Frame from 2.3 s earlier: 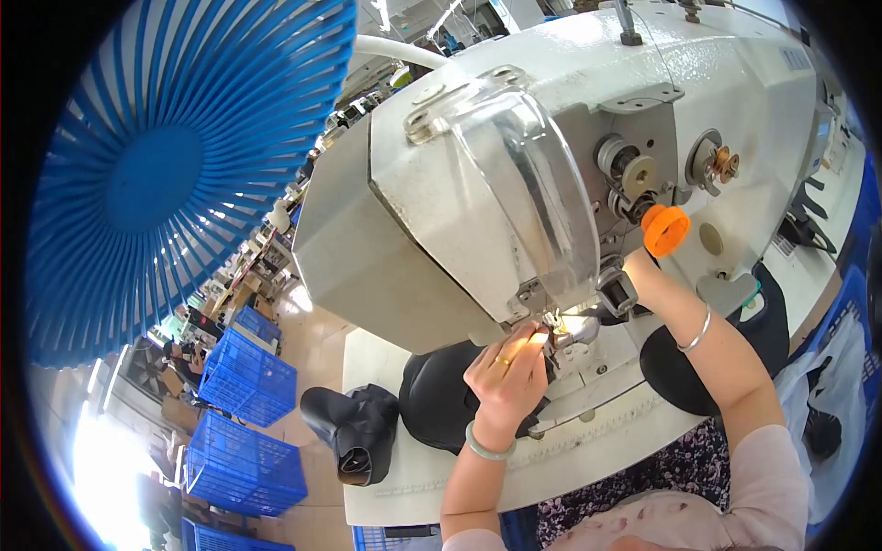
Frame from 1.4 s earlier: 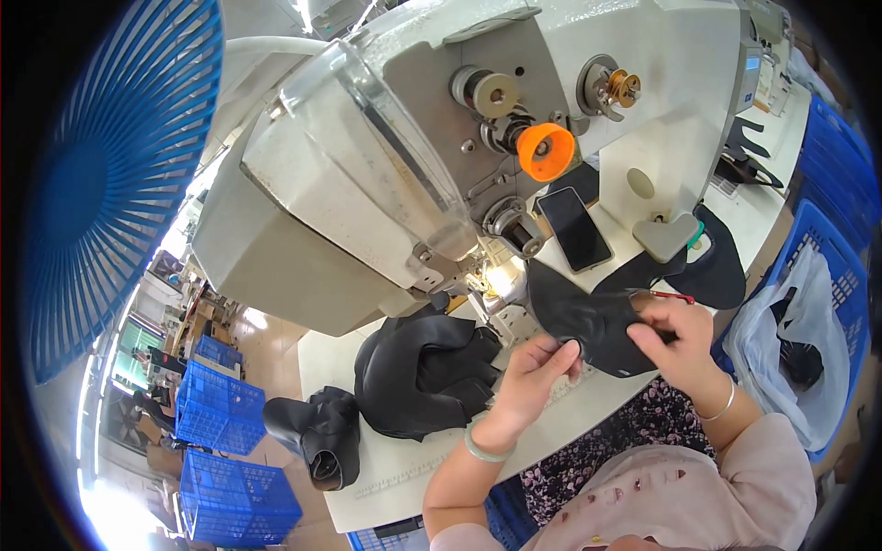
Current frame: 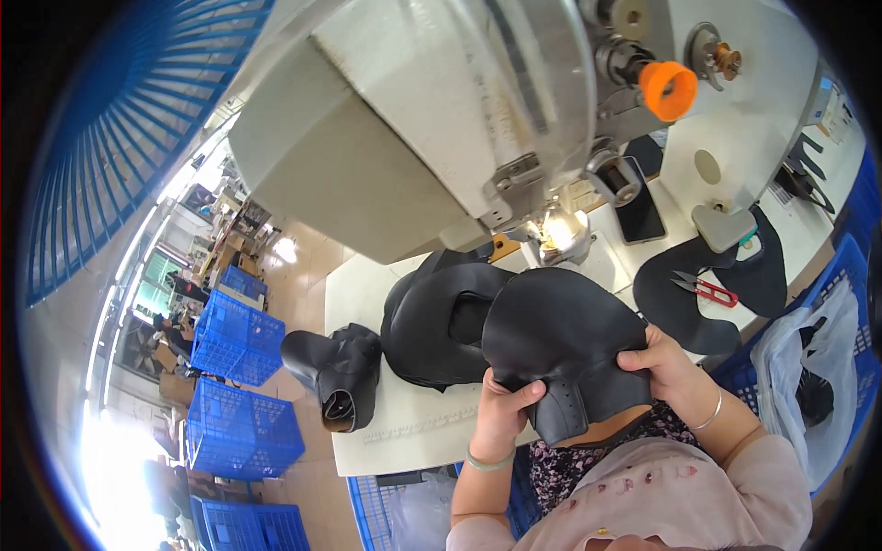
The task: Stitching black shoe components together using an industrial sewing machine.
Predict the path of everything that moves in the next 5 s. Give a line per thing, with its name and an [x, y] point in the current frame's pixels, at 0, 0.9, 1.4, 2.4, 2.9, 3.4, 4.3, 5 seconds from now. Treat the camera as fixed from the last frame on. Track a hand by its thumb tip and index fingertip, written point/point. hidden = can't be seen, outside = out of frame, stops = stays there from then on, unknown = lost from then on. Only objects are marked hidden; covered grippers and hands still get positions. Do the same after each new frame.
black stitched shoe upper: [568, 351] [339, 368] [340, 327] [334, 342] stops
black shoe quarter with tan lining: [805, 187] [805, 187] [805, 187] [649, 362] [612, 355] [621, 325] [585, 273] [590, 265]
black U-shaped shoe vamp: [420, 324] [420, 324] [420, 324] [420, 324] [420, 324] [446, 321] [433, 313] [548, 351]
left hand: [544, 385]/[536, 350] [381, 387]/[340, 366] [367, 346]/[325, 326] [622, 375]/[639, 345] [555, 352]/[560, 343] [449, 296]/[431, 254] [480, 273]/[479, 251] [529, 302]/[548, 259]
right hand: [618, 362]/[599, 342] [622, 365]/[614, 365] [776, 239]/[772, 240] [694, 358]/[699, 356] [629, 331]/[599, 298] [632, 308]/[607, 286] [606, 293]/[588, 272] [605, 261]/[579, 257]

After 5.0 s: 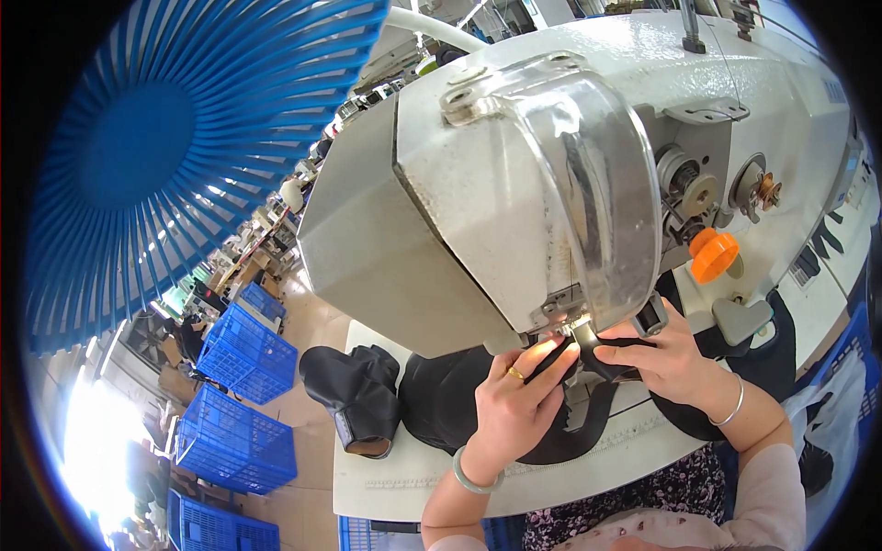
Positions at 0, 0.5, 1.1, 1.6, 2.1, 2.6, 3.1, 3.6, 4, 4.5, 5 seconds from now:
black shoe quarter with tan lining: [611, 353] [608, 352] [604, 352] [620, 347] [597, 370] [592, 366] [584, 362] [584, 356] [587, 356] stops
right hand: [625, 354]/[602, 352] [622, 351]/[599, 346] [624, 345]/[596, 341] [605, 392]/[622, 371] [598, 361]/[604, 397] [594, 353]/[603, 393] [598, 336]/[608, 377] [599, 331]/[611, 366] [596, 338]/[626, 323] [595, 330]/[622, 318] [596, 331]/[618, 317]

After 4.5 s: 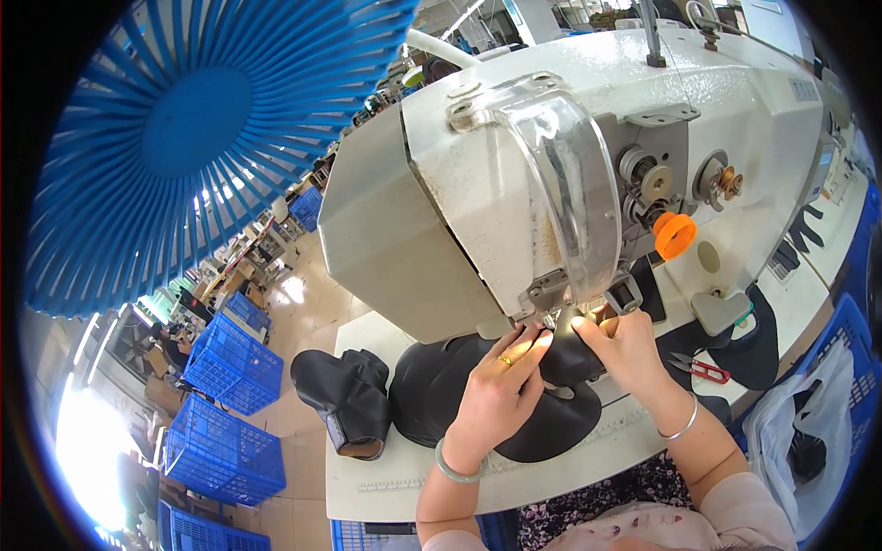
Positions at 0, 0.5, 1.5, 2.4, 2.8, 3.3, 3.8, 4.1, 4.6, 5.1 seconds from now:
black shoe quarter with tan lining: [571, 353] [576, 354] [595, 347] [594, 354] [591, 353] [591, 355] [590, 347] [589, 343] [594, 348] [596, 343]
black U-shaped shoe vamp: [551, 428] [566, 430] [597, 417] [576, 434] [568, 428] [584, 436] [587, 409] [577, 402] [593, 414] [598, 407]
left hand: [535, 366]/[548, 338] [538, 365]/[549, 335] [563, 360]/[548, 332] [592, 373]/[576, 338] [576, 388]/[576, 367] [556, 436]/[562, 411] [533, 402]/[527, 377] [535, 379]/[549, 337] [542, 384]/[560, 342] [542, 382]/[559, 341]
right hand: [578, 325]/[604, 314] [580, 326]/[600, 313] [583, 310]/[588, 297] [596, 329]/[605, 321] [586, 339]/[605, 322] [583, 338]/[601, 322] [584, 330]/[606, 328] [586, 324]/[606, 324] [587, 323]/[614, 324] [591, 319]/[615, 314]

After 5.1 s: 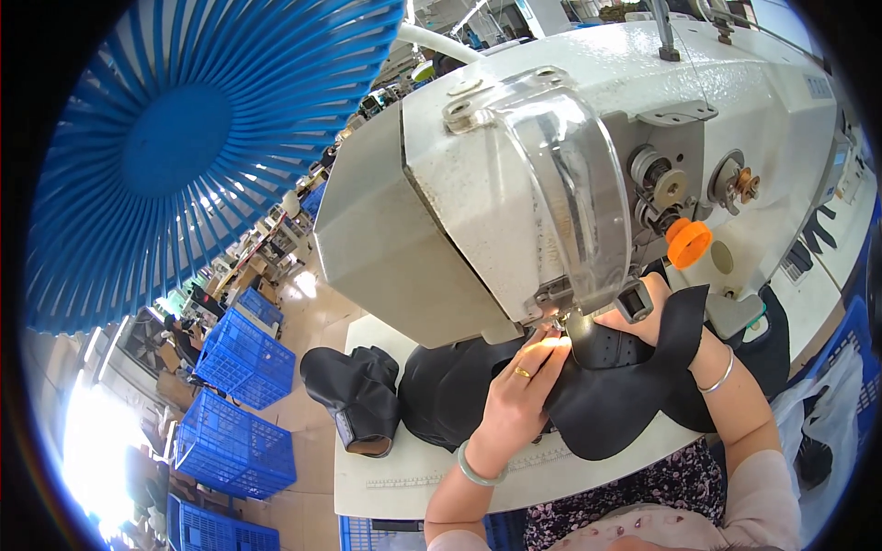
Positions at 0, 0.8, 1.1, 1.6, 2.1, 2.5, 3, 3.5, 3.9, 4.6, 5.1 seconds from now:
black shoe quarter with tan lining: [606, 344] [603, 333] [601, 329] [622, 344] [619, 338] [624, 341] [624, 343] [618, 344] [617, 341] [609, 345] [607, 340]
black U-shaped shoe vamp: [606, 410] [609, 392] [614, 393] [621, 393] [614, 384] [588, 392] [607, 391] [590, 390] [590, 393] [575, 397] [605, 388]
left hand: [551, 383]/[569, 343] [536, 382]/[565, 337] [559, 385]/[568, 345] [557, 386]/[574, 347] [545, 383]/[569, 341] [558, 377]/[565, 341] [568, 382]/[570, 342] [557, 380]/[564, 337] [563, 389]/[566, 341] [536, 375]/[559, 338] [572, 390]/[576, 340]
right hand: [602, 319]/[626, 315] [606, 296]/[618, 294] [601, 288]/[599, 278] [608, 296]/[608, 288] [611, 294]/[603, 272] [608, 295]/[600, 272] [607, 292]/[610, 288] [606, 295]/[625, 304] [610, 295]/[626, 311] [610, 301]/[626, 318] [605, 304]/[611, 298]

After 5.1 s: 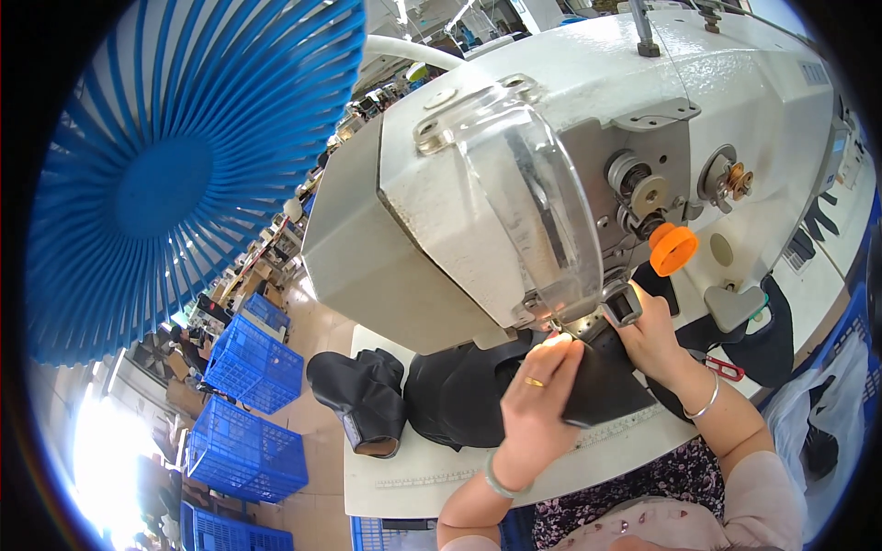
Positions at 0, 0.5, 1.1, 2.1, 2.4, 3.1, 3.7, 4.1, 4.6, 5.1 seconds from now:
black U-shaped shoe vamp: [604, 386] [614, 382] [611, 380] [579, 390] [570, 387] [583, 388] [581, 388] [591, 384] stops
left hand: [571, 389]/[574, 339] [568, 391]/[576, 349] [557, 389]/[570, 339] [551, 381]/[562, 342] [539, 388]/[561, 344] [538, 389]/[564, 347] stops
right hand: [603, 302]/[609, 295] [599, 303]/[605, 305] [603, 302]/[611, 312] [597, 308]/[610, 305] [600, 307]/[609, 301] [603, 304]/[611, 306] [605, 303]/[615, 305] [607, 305]/[616, 306] [601, 321]/[636, 321] [602, 311]/[633, 321]

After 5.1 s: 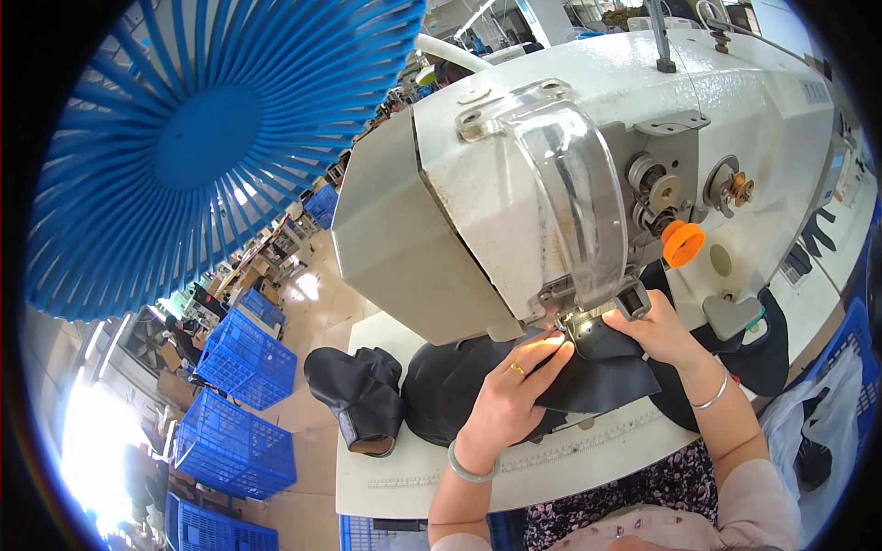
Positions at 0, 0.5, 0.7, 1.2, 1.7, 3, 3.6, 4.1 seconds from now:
black shoe quarter with tan lining: [605, 340] [605, 332] [603, 328] [608, 338] [611, 337] [608, 325] stops
black U-shaped shoe vamp: [597, 384] [589, 373] [597, 368] [586, 367] [593, 373] [599, 360] stops
left hand: [535, 393]/[570, 349] [525, 381]/[562, 339] [527, 387]/[557, 345] [557, 385]/[567, 347] [555, 392]/[574, 350] [559, 385]/[576, 347] [556, 369]/[572, 343] [550, 367]/[568, 341]
right hand: [605, 315]/[634, 326] [606, 308]/[635, 316] [605, 310]/[630, 315] [606, 322]/[635, 318] [610, 321]/[633, 312] [610, 302]/[612, 300] [613, 303]/[623, 304] [608, 299]/[621, 303]

